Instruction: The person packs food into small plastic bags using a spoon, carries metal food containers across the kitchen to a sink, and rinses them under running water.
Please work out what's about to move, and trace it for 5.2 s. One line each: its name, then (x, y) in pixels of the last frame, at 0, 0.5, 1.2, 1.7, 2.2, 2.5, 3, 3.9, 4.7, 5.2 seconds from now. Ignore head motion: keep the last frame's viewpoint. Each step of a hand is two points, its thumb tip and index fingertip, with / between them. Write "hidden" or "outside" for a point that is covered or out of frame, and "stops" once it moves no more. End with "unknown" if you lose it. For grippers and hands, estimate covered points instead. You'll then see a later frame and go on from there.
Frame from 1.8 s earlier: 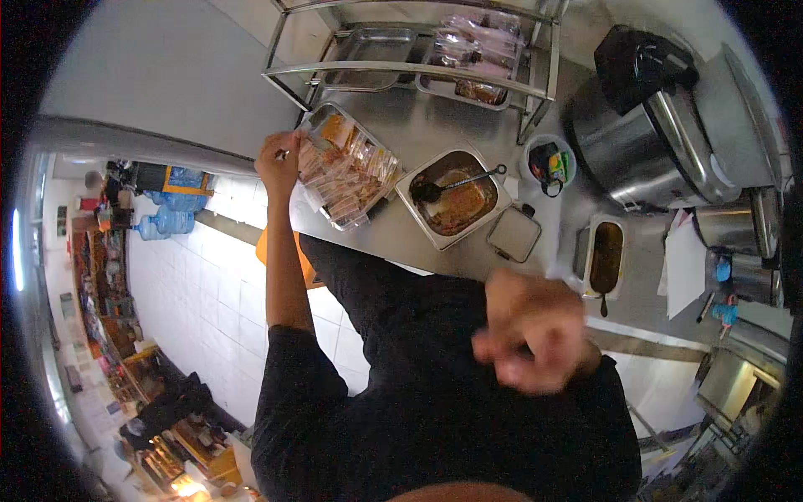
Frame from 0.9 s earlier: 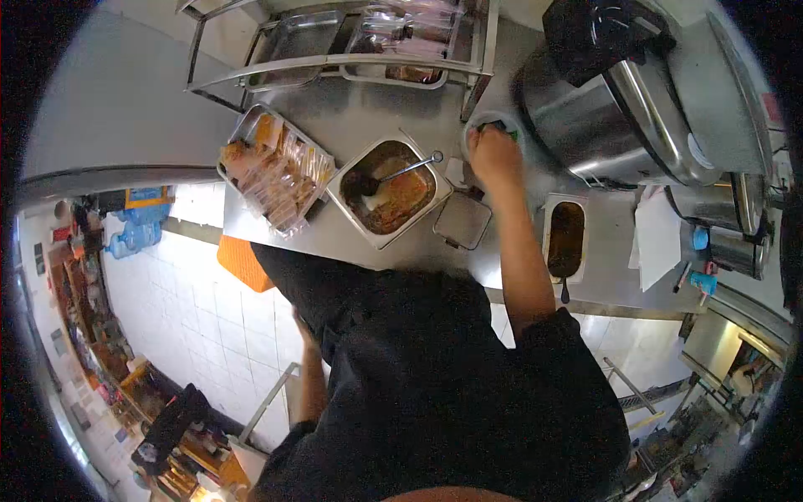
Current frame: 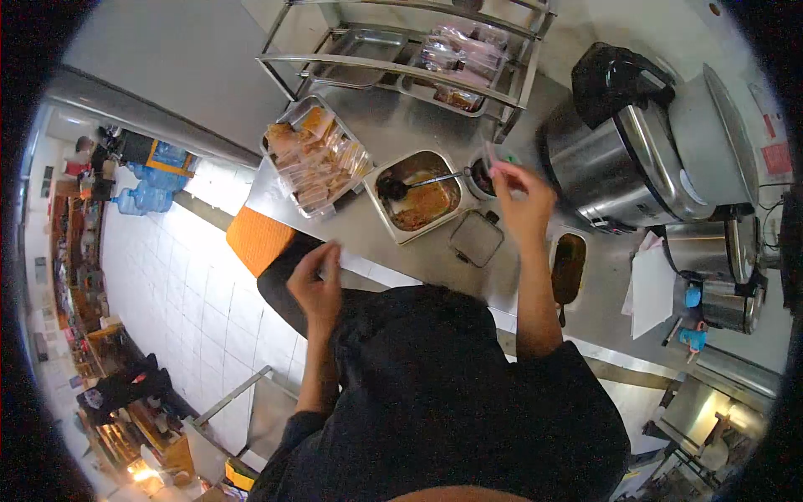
small clear plastic food bag: (491, 156) (400, 223) (369, 279) (371, 269) (378, 276) (381, 275) (377, 268) (352, 281) (360, 271) (359, 264)
left hand: (337, 252)/(329, 241) (388, 257)/(387, 240) (365, 279)/(348, 271) (373, 274)/(361, 269) (374, 266)/(371, 270) (375, 265)/(374, 275) (371, 273)/(372, 283) (341, 277)/(337, 281) (365, 285)/(353, 256) (373, 275)/(360, 250)
right hand: (492, 175)/(495, 165) (404, 266)/(395, 248) (376, 298)/(366, 266) (382, 282)/(373, 252) (388, 278)/(375, 250) (388, 280)/(389, 267) (386, 275)/(392, 268) (373, 294)/(374, 288) (367, 290)/(371, 287) (374, 274)/(375, 263)

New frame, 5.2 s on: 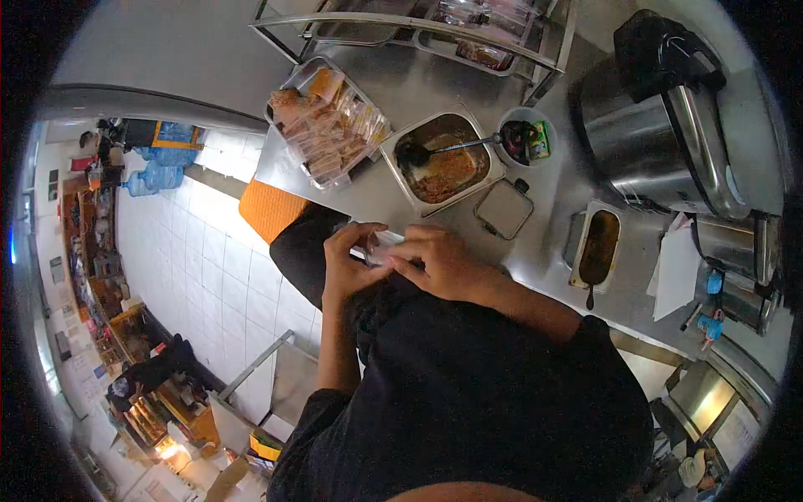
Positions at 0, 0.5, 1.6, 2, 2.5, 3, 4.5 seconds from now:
small clear plastic food bag: (379, 247) (385, 138) (425, 150) (407, 155) (386, 157) (353, 173) (423, 197)
long black spoon: (448, 148) (440, 154) (463, 197) (447, 215) (455, 205) (463, 199) (471, 194)
square steel food pan: (442, 161) (442, 161) (455, 176) (448, 189) (433, 173) stops
left hand: (394, 257)/(379, 230) (399, 138)/(398, 133) (427, 147)/(440, 151) (400, 145)/(426, 145) (364, 135)/(400, 136) (367, 179)/(356, 158) (444, 211)/(420, 163)
right hand: (395, 260)/(396, 247) (460, 159)/(463, 159) (481, 217)/(483, 211) (465, 232)/(466, 226) (479, 220)/(475, 218) (479, 218)/(480, 212) (495, 227)/(491, 210)

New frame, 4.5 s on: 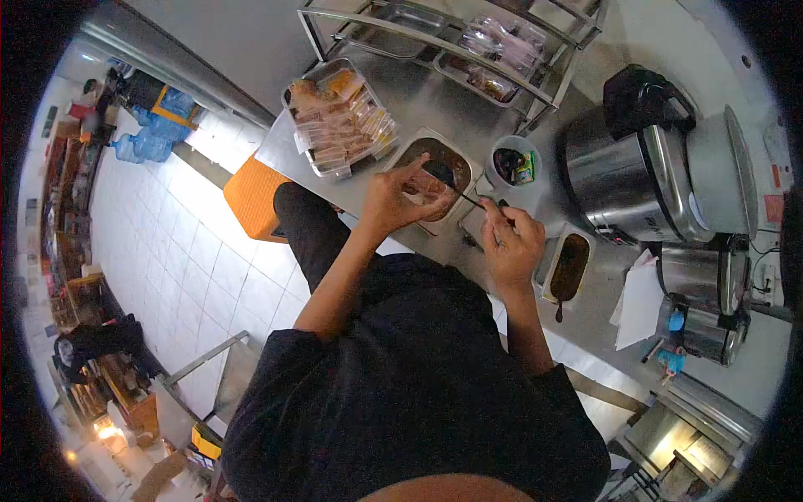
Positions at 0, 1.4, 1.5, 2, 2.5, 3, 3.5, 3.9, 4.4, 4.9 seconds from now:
small clear plastic food bag: (424, 191) (426, 214) (418, 217) (402, 178) (305, 91) stops
long black spoon: (465, 196) (443, 175) stops
left hand: (445, 202)/(430, 158) (401, 208)/(405, 206) (404, 210)/(406, 210) (379, 166)/(379, 164) (326, 96)/(321, 87) (312, 252)/(298, 255) (312, 254)/(295, 263) (313, 251)/(297, 256) (333, 235)/(311, 229) (346, 246)/(322, 238)
right hand: (488, 221)/(487, 203) (432, 201)/(432, 198) (427, 203)/(429, 198) (421, 194)/(429, 171) (516, 193)/(523, 184) (502, 160)/(506, 158) (529, 150)/(530, 152) (507, 169)/(509, 162) (510, 153)/(510, 138) (482, 217)/(491, 190)

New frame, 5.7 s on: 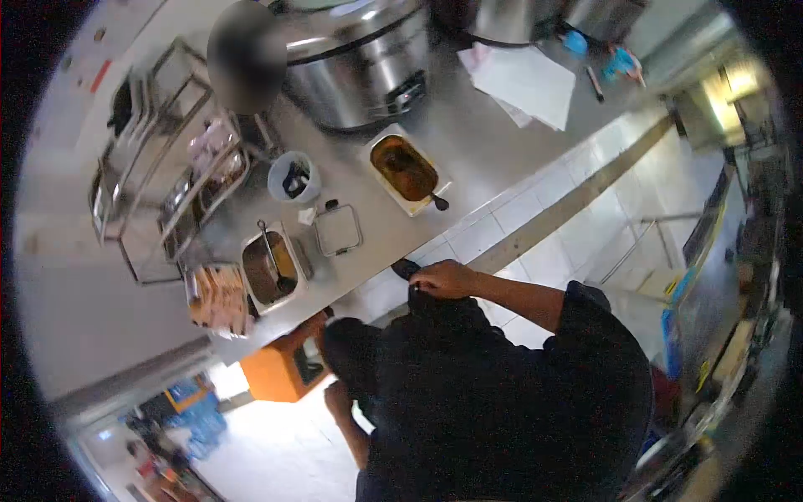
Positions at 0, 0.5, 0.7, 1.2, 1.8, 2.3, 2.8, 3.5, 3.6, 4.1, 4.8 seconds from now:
left hand: (346, 378)/(345, 384) (430, 393)/(433, 397) (450, 403)/(451, 407) (535, 367)/(529, 373) (557, 376)/(541, 375) (529, 378)/(505, 365) (525, 370)/(502, 360) (516, 367)/(495, 363) (516, 367)/(495, 361) (509, 355)/(490, 350) (266, 303)/(258, 312)
right hand: (426, 291)/(419, 281) (526, 402)/(522, 396) (537, 395)/(531, 386) (587, 396)/(573, 394) (596, 390)/(578, 392) (548, 387)/(562, 385) (547, 384)/(554, 384) (550, 374)/(555, 373) (548, 374)/(553, 373) (545, 370)/(550, 371) (502, 387)/(516, 380)

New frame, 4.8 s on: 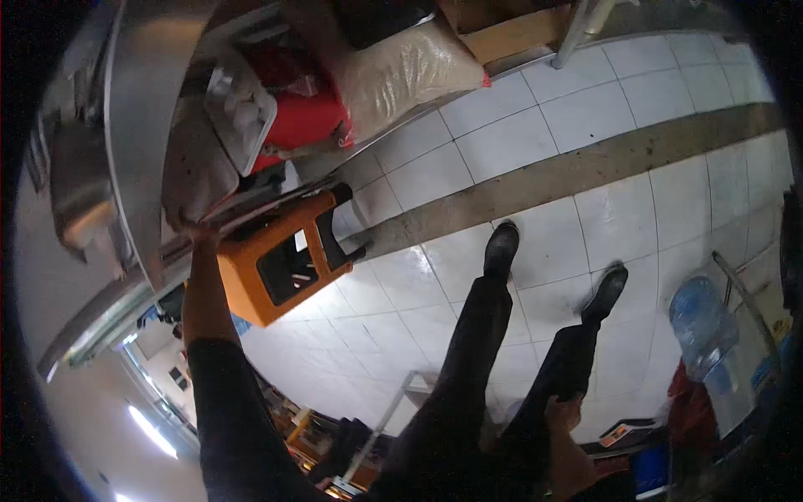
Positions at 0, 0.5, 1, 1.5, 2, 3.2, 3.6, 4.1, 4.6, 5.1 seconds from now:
left hand: (188, 205)/(193, 213) (184, 211)/(196, 213) (494, 413)/(456, 380) (685, 385)/(667, 330) (665, 150)/(658, 124) unknown
right hand: (558, 399)/(582, 392) (558, 400)/(584, 392) (585, 398)/(604, 391) (669, 366)/(666, 370) (693, 324)/(696, 323) (771, 260)/(771, 249) (765, 261)/(765, 252) (770, 203)/(771, 192) unknown

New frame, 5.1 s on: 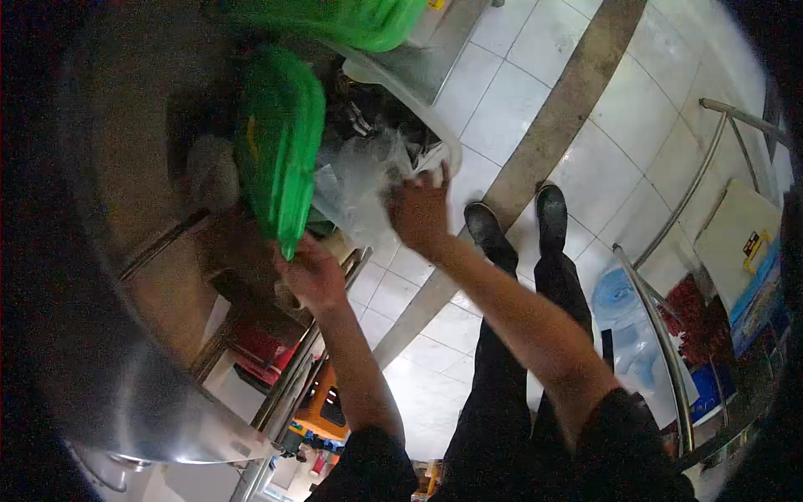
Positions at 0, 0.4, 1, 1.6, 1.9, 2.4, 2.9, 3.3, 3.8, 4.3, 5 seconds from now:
green box lid with yellow handle: (280, 144) (269, 178) (328, 126) (349, 85) stops
clear storage box with yellow latch: (374, 144) (368, 152) (393, 140) (385, 129) stops
green box lid with yellow handle: (339, 19) (339, 19) (339, 19) (383, 38) (325, 9) outside hidden hidden hidden (360, 37) (360, 37)
left hand: (275, 249)/(279, 233) (276, 270)/(284, 254) (365, 190)/(375, 177) (368, 3)/outside (448, 5)/outside outside (297, 28)/(284, 21) (357, 3)/outside (543, 386)/(517, 355) (524, 397)/(518, 386) (525, 406)/(523, 397)
right hand: (380, 204)/(387, 185) (382, 223)/(417, 188) (391, 154)/(397, 131) (549, 363)/(574, 323) (557, 349)/(573, 328) (559, 349)/(572, 333) (560, 353)/(576, 335) (568, 345)/(582, 330) (578, 345)/(588, 328) (556, 365)/(564, 351) (451, 289)/(439, 264)

